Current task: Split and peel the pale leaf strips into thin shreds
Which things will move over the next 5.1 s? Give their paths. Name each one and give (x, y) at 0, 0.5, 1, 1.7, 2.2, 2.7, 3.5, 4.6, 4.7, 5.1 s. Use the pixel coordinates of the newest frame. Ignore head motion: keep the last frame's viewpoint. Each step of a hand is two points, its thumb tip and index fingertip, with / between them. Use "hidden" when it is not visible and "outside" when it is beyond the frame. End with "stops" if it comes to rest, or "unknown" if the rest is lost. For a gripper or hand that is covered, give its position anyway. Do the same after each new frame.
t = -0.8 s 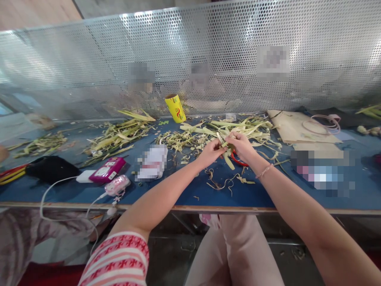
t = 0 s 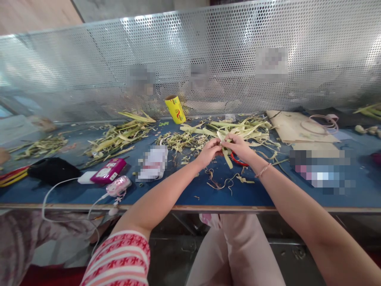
left hand: (223, 147)/(222, 145) (226, 143)/(221, 139) (224, 146)/(221, 145) (220, 153)/(227, 147) (226, 150)/(223, 150) (226, 151)/(224, 153) (221, 149)/(226, 144) (224, 150)/(223, 150) (228, 153)/(224, 151) (230, 156)/(224, 150)
right hand: (220, 141)/(227, 144) (224, 133)/(226, 140) (229, 130)/(229, 135) (232, 128)/(230, 134) (228, 130)/(228, 136) (229, 131)/(227, 137) (234, 127)/(233, 133) (225, 136)/(226, 139) (226, 136)/(227, 139) (228, 135)/(229, 137)

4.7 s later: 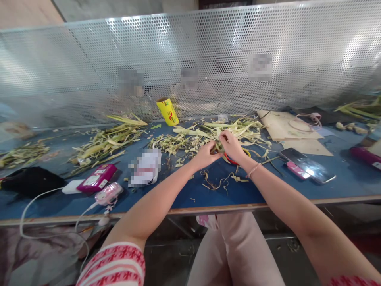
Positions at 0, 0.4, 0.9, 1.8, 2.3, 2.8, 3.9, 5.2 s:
pale green leaf strip bundle: (218, 146) (219, 148) (222, 151) (213, 145) (211, 145) (212, 144) (217, 139) (213, 139)
left hand: (222, 153)/(217, 151) (224, 156)/(218, 150) (224, 167)/(221, 154) (212, 153)/(211, 149) (208, 151)/(210, 149) (210, 151)/(210, 149) (214, 144)/(210, 136) (203, 132)/(204, 142)
right hand: (219, 136)/(221, 139) (222, 135)/(222, 137) (227, 130)/(228, 134) (221, 144)/(217, 145) (217, 146)/(216, 149) (218, 145)/(216, 150) (218, 132)/(222, 137) (218, 132)/(219, 134)

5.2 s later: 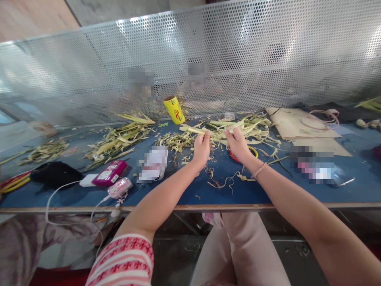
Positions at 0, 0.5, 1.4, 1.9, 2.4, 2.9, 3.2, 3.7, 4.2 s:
left hand: (208, 130)/(209, 140) (211, 131)/(211, 140) (219, 134)/(218, 142) (211, 133)/(210, 138) (215, 133)/(213, 137) (208, 129)/(207, 137) (207, 129)/(204, 136) unknown
right hand: (224, 130)/(225, 132) (226, 128)/(229, 132) (221, 134)/(223, 140) (215, 136)/(220, 144) (218, 132)/(224, 140) (216, 132)/(221, 137) (214, 132)/(219, 138) (217, 134)/(220, 138) (216, 140)/(219, 145)

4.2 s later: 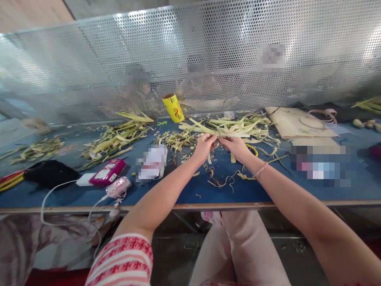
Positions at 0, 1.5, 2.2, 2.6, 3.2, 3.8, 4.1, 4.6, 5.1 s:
left hand: (219, 134)/(213, 142) (215, 131)/(213, 141) (213, 136)/(214, 138) (215, 141)/(215, 143) (218, 141)/(217, 143) (217, 139)/(219, 140) (211, 134)/(216, 132) (220, 139)/(217, 146) (219, 139)/(218, 146)
right hand: (217, 138)/(220, 143) (218, 141)/(219, 141) (222, 141)/(220, 142) (222, 143)/(220, 145) (223, 143)/(220, 146) (222, 144)/(219, 143) (223, 141)/(222, 143) stops

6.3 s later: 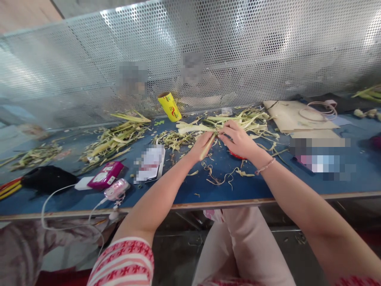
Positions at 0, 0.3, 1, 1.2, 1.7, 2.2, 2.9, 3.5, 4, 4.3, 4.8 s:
pale green leaf strip bundle: (215, 133) (215, 136) (215, 135) (215, 135) (216, 133) (207, 132) (216, 132) (217, 134) (217, 135) (215, 135) (211, 133)
left hand: (216, 136)/(216, 141) (214, 138)/(211, 144) (215, 135)/(215, 141) (214, 134)/(215, 141) (216, 134)/(214, 141) (206, 131)/(206, 133) (213, 131)/(212, 129) (213, 129)/(214, 135) (215, 131)/(211, 140) (215, 131)/(211, 138) (211, 126)/(207, 133)
right hand: (221, 135)/(218, 136) (219, 140)/(218, 142) (220, 140)/(220, 144) (220, 140)/(220, 143) (220, 139)/(218, 141) (222, 135)/(216, 131) (222, 133)/(220, 136) (222, 133)/(219, 136) (222, 134)/(218, 137) (219, 137)/(218, 127) (220, 137)/(214, 123)

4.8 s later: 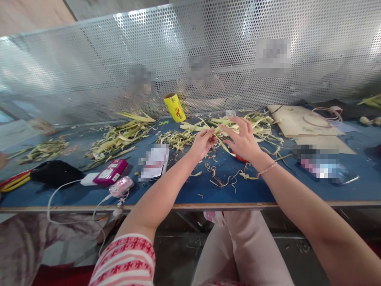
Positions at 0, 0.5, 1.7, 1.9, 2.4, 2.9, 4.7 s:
pale green leaf strip bundle: (216, 135) (216, 144) (222, 134) (222, 133) (222, 136) (223, 137) (218, 144)
left hand: (216, 128)/(212, 135) (222, 132)/(216, 137) (221, 137)/(218, 143) (219, 136)/(217, 142) (222, 145)/(219, 149) (228, 142)/(223, 154) (223, 139)/(224, 145)
right hand: (225, 139)/(220, 125) (219, 147)/(217, 146) (226, 137)/(225, 140) (228, 137)/(227, 135) (227, 139)/(215, 133) (228, 144)/(224, 123) (218, 147)/(217, 145)

